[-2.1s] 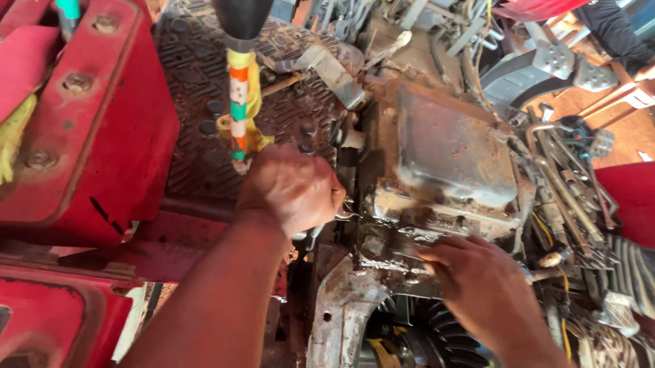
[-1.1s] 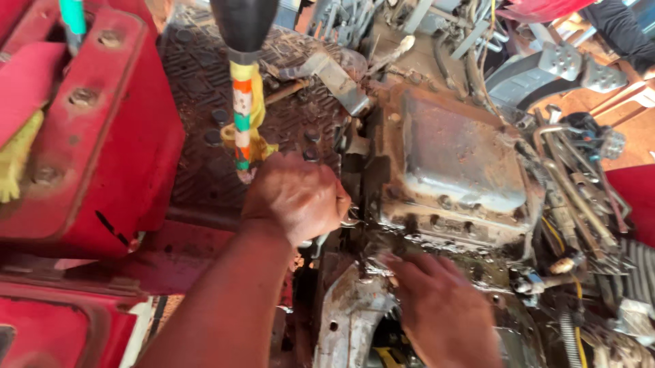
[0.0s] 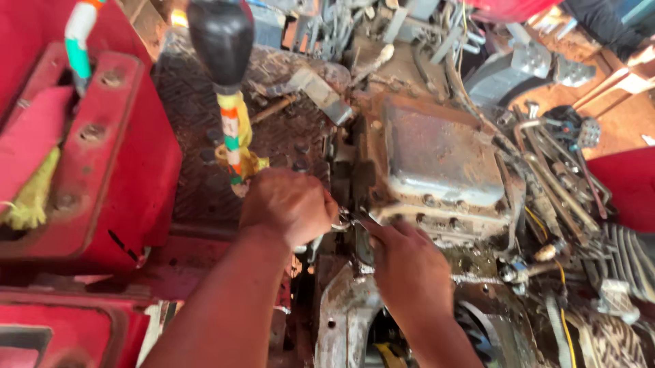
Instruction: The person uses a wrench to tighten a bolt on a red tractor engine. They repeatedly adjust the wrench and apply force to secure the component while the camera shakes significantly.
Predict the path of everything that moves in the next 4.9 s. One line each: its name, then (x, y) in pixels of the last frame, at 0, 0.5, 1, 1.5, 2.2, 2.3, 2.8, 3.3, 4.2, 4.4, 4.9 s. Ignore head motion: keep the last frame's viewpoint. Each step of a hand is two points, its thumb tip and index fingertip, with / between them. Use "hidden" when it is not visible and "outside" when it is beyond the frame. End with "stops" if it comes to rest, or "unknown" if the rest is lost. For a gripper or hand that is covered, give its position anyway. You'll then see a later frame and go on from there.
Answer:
flat orange metal scraper: (372, 231) (426, 252) (397, 248) (426, 254) (445, 275) (427, 272) (422, 271) (424, 275) (398, 279) (387, 262) (413, 251)
right hand: (379, 238)/(368, 223) (427, 259)/(411, 248) (412, 262)/(389, 244) (435, 267)/(424, 250) (442, 283)/(433, 265) (433, 278)/(419, 258) (430, 283)/(419, 265) (428, 286)/(423, 269) (407, 292)/(396, 271) (400, 279)/(388, 256) (420, 269)/(391, 251)

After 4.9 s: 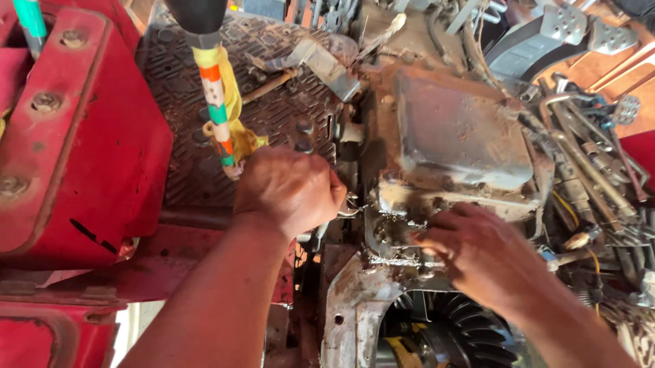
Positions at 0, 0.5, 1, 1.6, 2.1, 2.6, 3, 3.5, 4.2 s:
flat orange metal scraper: (426, 241) (371, 237) (355, 233) (417, 264) (465, 287) (473, 302) (494, 261) (484, 258) (445, 315)
right hand: (434, 260)/(401, 241) (379, 248)/(372, 235) (371, 240)/(372, 230) (354, 295)/(349, 262) (466, 296)/(459, 269) (482, 321)/(474, 269) (465, 259)/(460, 264) (444, 256)/(440, 261) (418, 286)/(422, 286)

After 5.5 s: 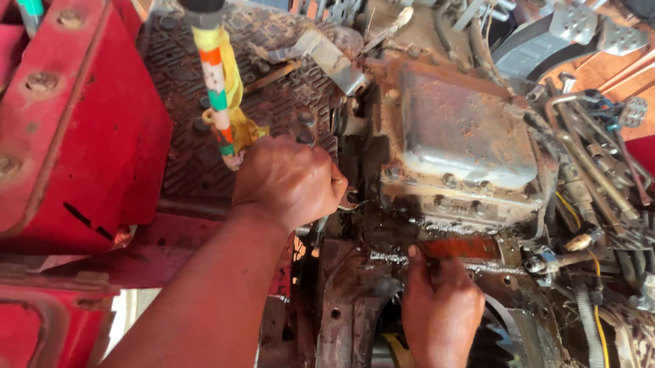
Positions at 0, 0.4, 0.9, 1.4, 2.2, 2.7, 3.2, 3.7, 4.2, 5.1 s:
flat orange metal scraper: (453, 248) (445, 231) (413, 220) (414, 219) (396, 215) (389, 203) (404, 205) (393, 233) (405, 229) (467, 308)
right hand: (416, 244)/(429, 259) (408, 237)/(423, 252) (396, 224)/(401, 226) (390, 222)/(399, 226) (382, 221)/(390, 215) (384, 209)/(386, 199) (387, 215)/(394, 211) (377, 236)/(381, 230) (388, 235)/(398, 232) (445, 286)/(459, 278)

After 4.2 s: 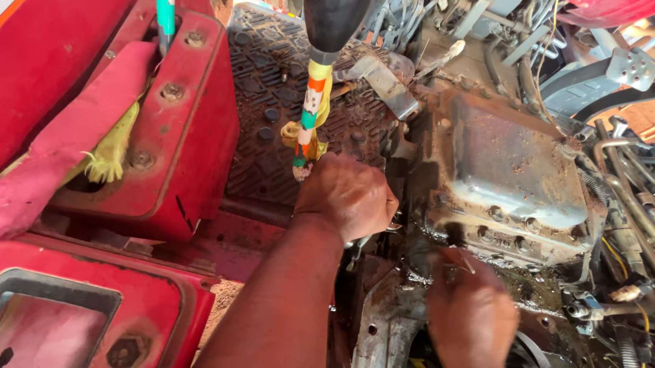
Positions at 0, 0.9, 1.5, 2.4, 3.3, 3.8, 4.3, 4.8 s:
flat orange metal scraper: (451, 256) (507, 342) (438, 333) (456, 331) (445, 340) (463, 343) (458, 338) (444, 338)
open-end steel wrench: (394, 221) (402, 222) (402, 221) (408, 221) (410, 218) stops
left hand: (385, 194)/(365, 200) (389, 192)/(364, 199) (389, 191)/(365, 195) (394, 189)/(371, 193) (395, 184)/(371, 189) stops
right hand: (434, 260)/(443, 258) (486, 317)/(500, 312) (436, 323)/(442, 319) (447, 327)/(452, 320) (441, 326)/(440, 320) (458, 320)/(455, 319) (449, 324)/(448, 316) (438, 315)/(438, 309)

